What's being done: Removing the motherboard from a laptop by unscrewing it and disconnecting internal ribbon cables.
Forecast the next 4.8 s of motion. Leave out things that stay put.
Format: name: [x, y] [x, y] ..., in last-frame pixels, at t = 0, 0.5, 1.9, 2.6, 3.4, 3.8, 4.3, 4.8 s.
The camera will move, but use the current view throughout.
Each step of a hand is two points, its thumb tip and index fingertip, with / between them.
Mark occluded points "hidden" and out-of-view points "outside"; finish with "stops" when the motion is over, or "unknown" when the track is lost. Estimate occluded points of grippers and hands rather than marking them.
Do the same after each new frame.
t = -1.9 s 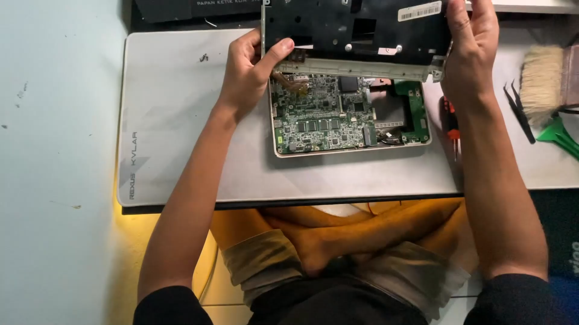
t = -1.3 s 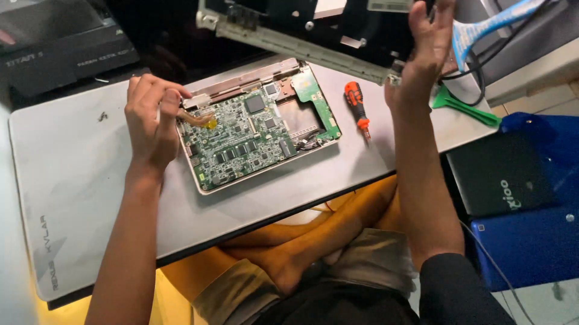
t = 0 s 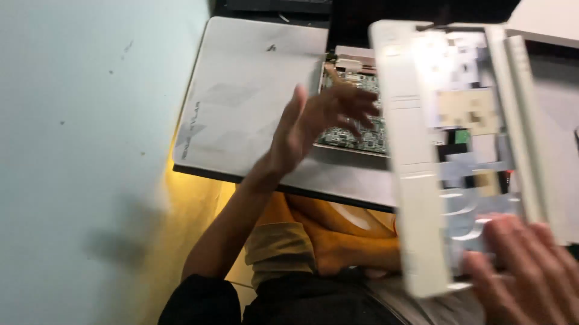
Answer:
white laptop palmrest cover: [461, 153] [227, 178] [224, 115] [225, 114] [225, 108] [225, 100] stops
left hand: [292, 97]/[352, 92] [182, 170]/[195, 145] [264, 146]/[251, 113] [253, 158]/[241, 139] [254, 141]/[247, 129] [254, 132]/[249, 122] [259, 131]/[249, 119] [261, 134]/[248, 122]
right hand: [478, 262]/[467, 253] [283, 86]/[265, 72] [277, 47]/[277, 54] [270, 48]/[269, 49] [261, 39]/[260, 45] [263, 31]/[262, 30] [242, 42]/[240, 40] [260, 29]/[257, 23]

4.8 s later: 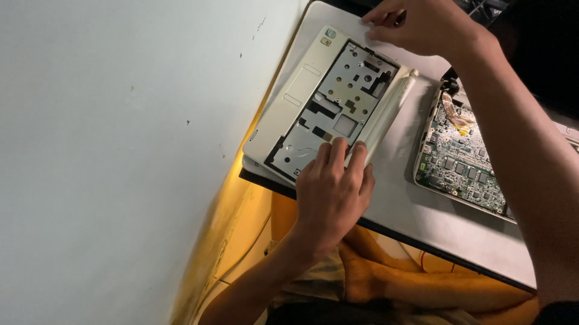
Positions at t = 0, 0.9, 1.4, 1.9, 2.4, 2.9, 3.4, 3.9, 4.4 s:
left hand: [365, 164]/[359, 148] [366, 161]/[361, 148] [369, 166]/[362, 151] [367, 168]/[362, 152] [366, 166]/[360, 153] [370, 165]/[361, 147] [464, 167]/[466, 147] [500, 97]/[504, 97] [445, 118]/[465, 105]
right hand: [371, 34]/[366, 24] [379, 36]/[368, 35] [374, 50]/[366, 38] [362, 58]/[362, 44] [379, 24]/[382, 24] [352, 42]/[347, 32] outside outside outside

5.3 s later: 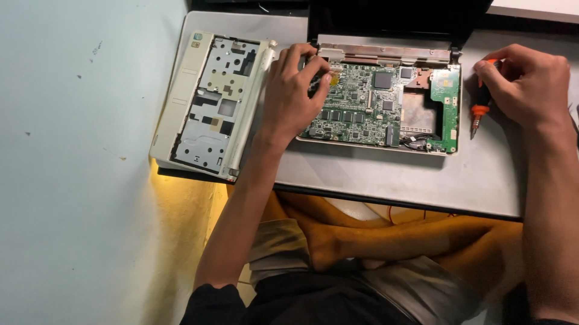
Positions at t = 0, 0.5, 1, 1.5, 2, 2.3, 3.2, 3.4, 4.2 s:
orange and black screwdriver: [483, 97] [518, 52] [504, 35] [495, 43] [470, 45] [453, 43] [452, 42] [450, 43] [454, 47]
left hand: [327, 77]/[324, 72] [416, 80]/[420, 69] [425, 77]/[421, 73] [426, 81]/[423, 75] [425, 82]/[423, 78] [424, 79]/[422, 76] [419, 75]/[427, 75] [419, 75]/[428, 74] [424, 74]/[426, 68]
right hand: [482, 65]/[486, 65] [552, 22]/[546, 25] [537, 22]/[539, 7] [527, 27]/[529, 12] [479, 43]/[481, 16] [437, 29]/[497, 46] [435, 33]/[466, 34] [435, 38]/[459, 33] [445, 55]/[445, 64]

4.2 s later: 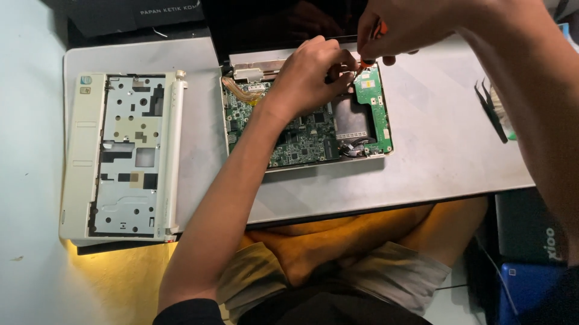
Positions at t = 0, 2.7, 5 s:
left hand: [351, 77]/[351, 71] [366, 74]/[367, 59] [352, 78]/[356, 75]
right hand: [365, 55]/[367, 63] [370, 64]/[372, 39] unknown

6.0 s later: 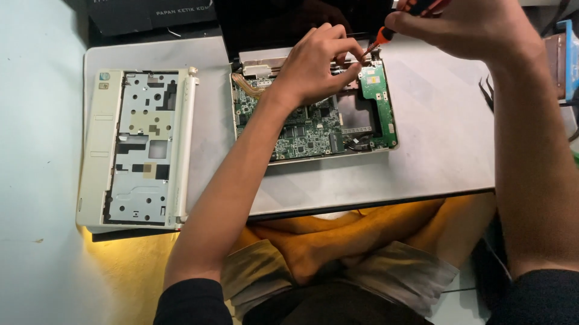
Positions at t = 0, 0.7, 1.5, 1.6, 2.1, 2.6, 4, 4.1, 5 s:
orange and black screwdriver: hidden [425, 19] [404, 48] [396, 57] [389, 53] [294, 100] [443, 49] [441, 47] [452, 66]
left hand: [359, 66]/[360, 63] [346, 58]/[334, 69] [355, 68]/[351, 66] [362, 77]/[357, 69] [344, 67]/[330, 77] [111, 143]/[111, 155] [355, 75]/[357, 68] [357, 75]/[363, 70] [359, 100]/[359, 73]

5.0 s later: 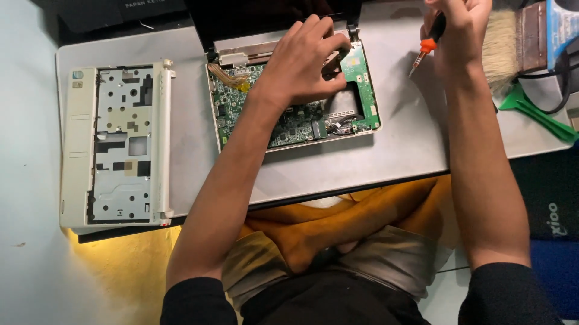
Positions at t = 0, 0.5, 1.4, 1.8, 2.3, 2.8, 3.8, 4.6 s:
orange and black screwdriver: [434, 34] [408, 42] [401, 46] [394, 49] [373, 52] stops
small green circuit board: [360, 79] [358, 77] [358, 76] [362, 66] [344, 43] [326, 74] [381, 26] [375, 16]
black internal cable bundle: [341, 125] [341, 125] [341, 125] [341, 125] [341, 125] [339, 118] [334, 109] [335, 106]
left hand: [343, 77]/[340, 49] [352, 85]/[342, 49] [354, 83]/[343, 48] [356, 76]/[352, 34] [346, 59]/[329, 12] [340, 101]/[340, 99] [341, 90]/[332, 90] [349, 89]/[347, 92]
right hand: outside/[443, 18] [394, 19]/[399, 22] [387, 28]/[390, 25] [379, 25]/[389, 27] [351, 70]/[363, 67] [349, 82]/[342, 72] [378, 79]/[377, 66] [398, 22]/[392, 41]

